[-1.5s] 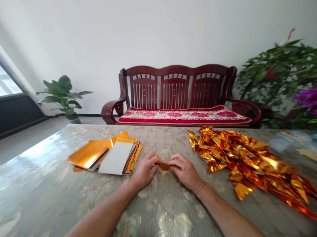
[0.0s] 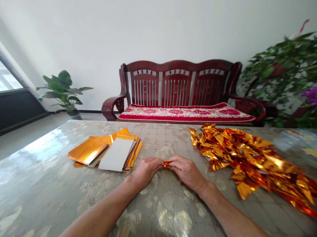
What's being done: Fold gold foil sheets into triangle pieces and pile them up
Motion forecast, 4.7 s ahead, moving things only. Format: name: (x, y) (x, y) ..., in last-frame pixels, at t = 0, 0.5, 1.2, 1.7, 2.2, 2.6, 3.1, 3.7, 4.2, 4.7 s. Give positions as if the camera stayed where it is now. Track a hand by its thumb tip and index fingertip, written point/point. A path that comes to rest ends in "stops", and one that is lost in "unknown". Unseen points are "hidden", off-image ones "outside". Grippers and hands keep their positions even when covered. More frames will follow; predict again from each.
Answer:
right hand: (170, 165)/(165, 166) (170, 165)/(166, 166) (169, 166)/(164, 166) (169, 164)/(164, 164) (171, 162)/(165, 161) (172, 162)/(166, 155) (173, 161)/(170, 161) (171, 164)/(168, 166) (173, 161)/(170, 158) (172, 162)/(168, 163)

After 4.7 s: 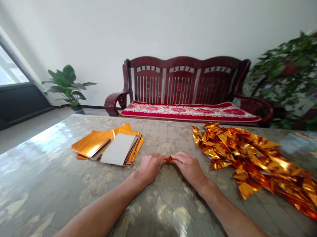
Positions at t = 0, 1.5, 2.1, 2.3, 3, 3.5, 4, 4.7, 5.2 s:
left hand: (165, 160)/(163, 164) (164, 165)/(164, 168) (163, 159)/(163, 161) (162, 158)/(162, 159) (162, 165)/(163, 155) (160, 160)/(165, 160) (163, 161)/(164, 162) (161, 160)/(164, 161) (164, 161)/(165, 165)
right hand: (173, 159)/(169, 159) (172, 163)/(168, 168) (172, 158)/(167, 154) (173, 158)/(168, 153) (173, 158)/(168, 158) (173, 159)/(166, 159) (171, 158)/(167, 160) (172, 158)/(168, 160) (172, 159)/(169, 162)

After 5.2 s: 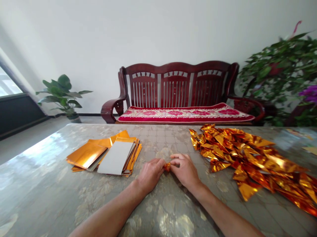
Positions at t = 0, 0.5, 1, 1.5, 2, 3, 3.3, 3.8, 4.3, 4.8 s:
small folded gold foil piece: (167, 167) (168, 166) (164, 159) (167, 161) (168, 163) (165, 162) (163, 164) (165, 163) stops
left hand: (163, 167)/(164, 171) (163, 167)/(165, 171) (162, 161)/(159, 161) (157, 163)/(158, 154) (158, 166)/(167, 165) (161, 164)/(163, 161) (161, 163)/(160, 167) (160, 163)/(161, 164) (160, 166)/(161, 168) (162, 166)/(163, 168)
right hand: (171, 164)/(168, 167) (171, 164)/(169, 168) (180, 163)/(174, 156) (175, 162)/(169, 163) (175, 163)/(169, 164) (172, 164)/(164, 163) (170, 165)/(164, 159) (170, 163)/(169, 164) stops

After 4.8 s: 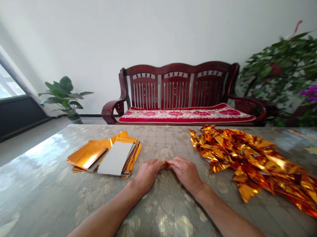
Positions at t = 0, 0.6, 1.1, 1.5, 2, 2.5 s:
left hand: (161, 167)/(163, 169) (163, 166)/(162, 171) (159, 170)/(163, 172) (162, 173)/(163, 176) (161, 165)/(162, 169) (162, 162)/(164, 159)
right hand: (171, 165)/(167, 164) (170, 165)/(166, 166) (169, 167)/(166, 169) (171, 169)/(171, 177) (169, 164)/(166, 166) (168, 162)/(163, 158)

